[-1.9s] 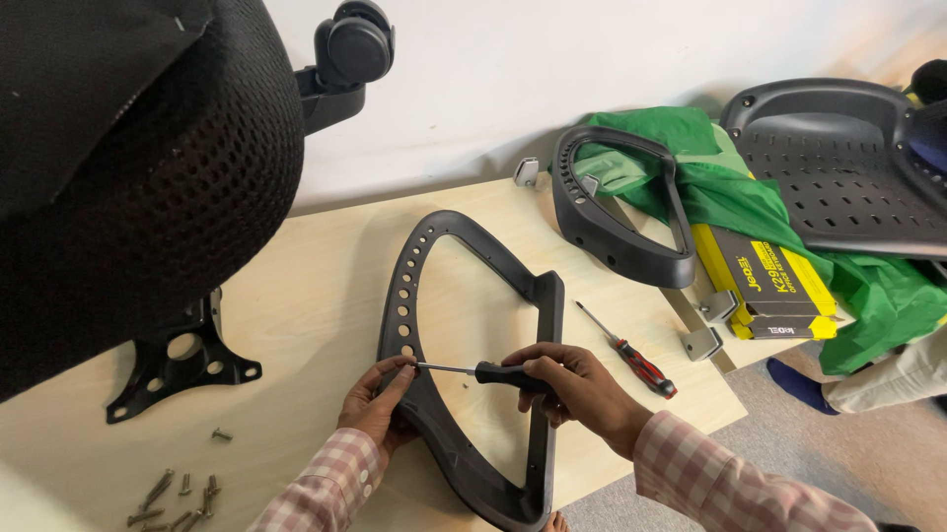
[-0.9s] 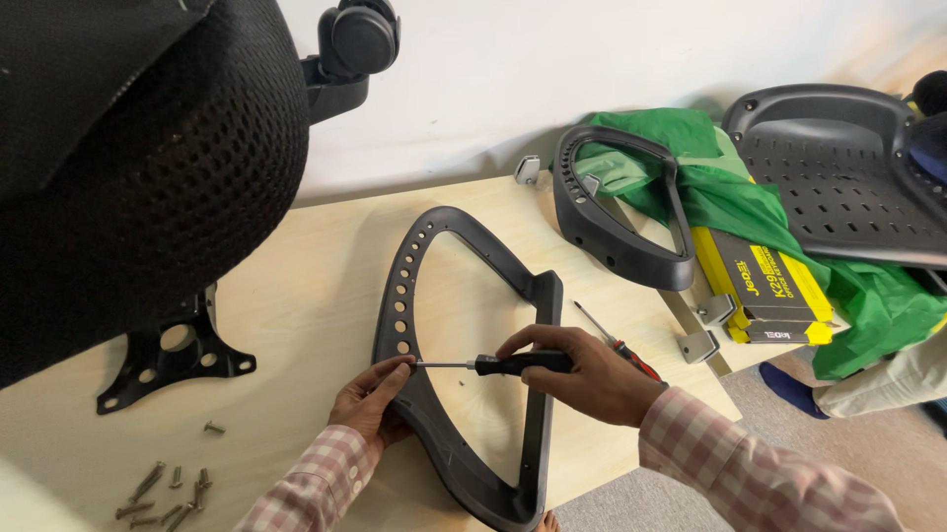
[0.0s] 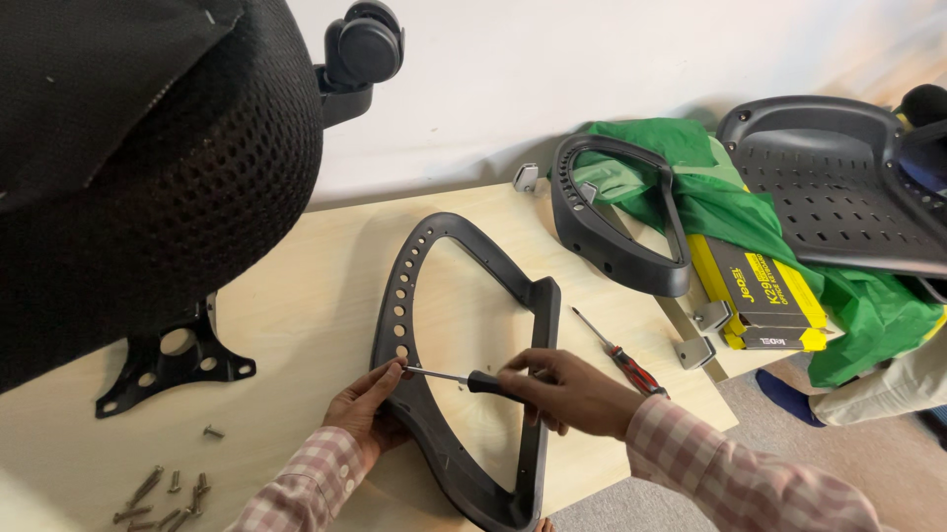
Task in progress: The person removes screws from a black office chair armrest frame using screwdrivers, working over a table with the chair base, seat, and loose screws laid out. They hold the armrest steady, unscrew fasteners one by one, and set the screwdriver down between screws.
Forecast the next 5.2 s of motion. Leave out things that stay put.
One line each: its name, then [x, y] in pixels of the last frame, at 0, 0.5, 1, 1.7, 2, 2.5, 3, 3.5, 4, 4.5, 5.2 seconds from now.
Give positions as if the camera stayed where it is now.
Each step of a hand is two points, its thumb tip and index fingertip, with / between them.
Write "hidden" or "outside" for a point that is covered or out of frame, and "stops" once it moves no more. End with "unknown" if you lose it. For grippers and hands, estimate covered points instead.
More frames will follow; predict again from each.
black-handled screwdriver: [482, 383] [478, 386] [489, 382] [491, 380] [508, 383] [514, 405] [495, 420] stops
left hand: [396, 367]/[401, 366] [399, 372]/[401, 360] [400, 372]/[402, 362] [403, 374]/[403, 355] [397, 370]/[359, 344] [393, 380]/[391, 373] [399, 379]/[393, 369] [400, 379]/[392, 370] [400, 381]/[392, 367] [411, 401]/[388, 370] [408, 400]/[392, 369]
right hand: [503, 381]/[507, 392] [496, 393]/[494, 397] [508, 390]/[506, 387] [515, 394]/[510, 377] [533, 399]/[528, 387] [535, 411]/[541, 408] [511, 418]/[525, 419] stops

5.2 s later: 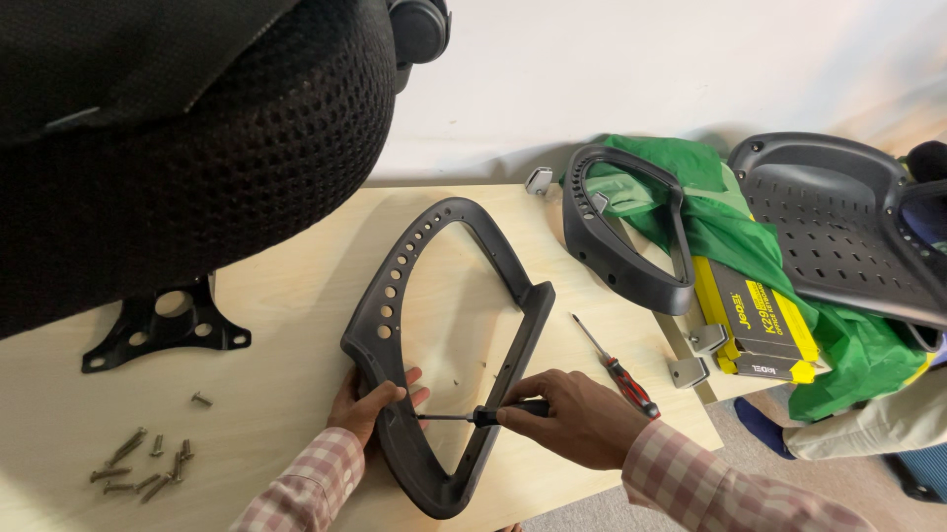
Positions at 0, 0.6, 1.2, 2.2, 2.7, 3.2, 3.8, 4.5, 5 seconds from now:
black-handled screwdriver: [484, 417] [484, 416] [479, 417] [477, 414] [484, 414] [484, 414] [474, 420] [481, 386] [474, 394]
left hand: [399, 389]/[384, 357] [401, 388]/[382, 358] [402, 394]/[390, 357] [401, 399]/[392, 358] [402, 398]/[391, 360] [401, 394]/[387, 358] [404, 393]/[391, 360] [398, 387]/[397, 368] [391, 381]/[396, 382]
right hand: [502, 415]/[516, 417] [500, 416]/[513, 418] [497, 417]/[506, 417] [495, 415]/[507, 418] [502, 416]/[512, 417] [504, 426]/[507, 417] [499, 438]/[487, 415] [504, 383]/[503, 401] [497, 391]/[495, 408]

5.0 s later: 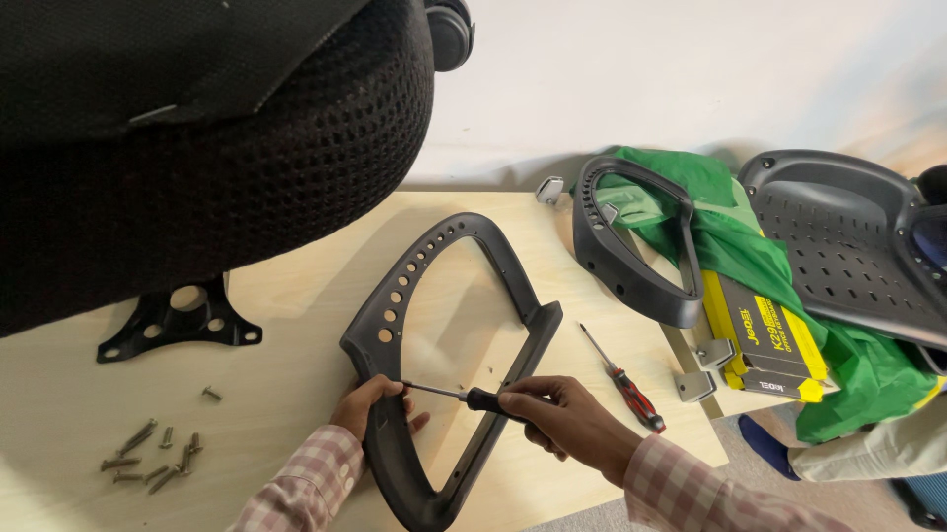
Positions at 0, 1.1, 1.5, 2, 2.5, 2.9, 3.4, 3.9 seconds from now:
black-handled screwdriver: [479, 399] [490, 394] [483, 390] [489, 392] [490, 388] [495, 392] [496, 383] [491, 392]
small dark screw: [404, 383] [420, 368] [405, 370] [407, 370] [406, 367] [408, 380] [407, 380] [404, 372]
left hand: [396, 384]/[401, 385] [373, 356]/[350, 352] [407, 383]/[405, 369] [406, 380]/[404, 364] [409, 371]/[400, 371] [407, 386]/[400, 382] [407, 381]/[403, 380] [402, 364]/[402, 369]
right hand: [503, 397]/[500, 414] [515, 397]/[506, 408] [512, 387]/[505, 407] [520, 389]/[510, 405] [522, 386]/[514, 400] [523, 399]/[514, 398] [525, 402]/[514, 379] [510, 412]/[514, 395]

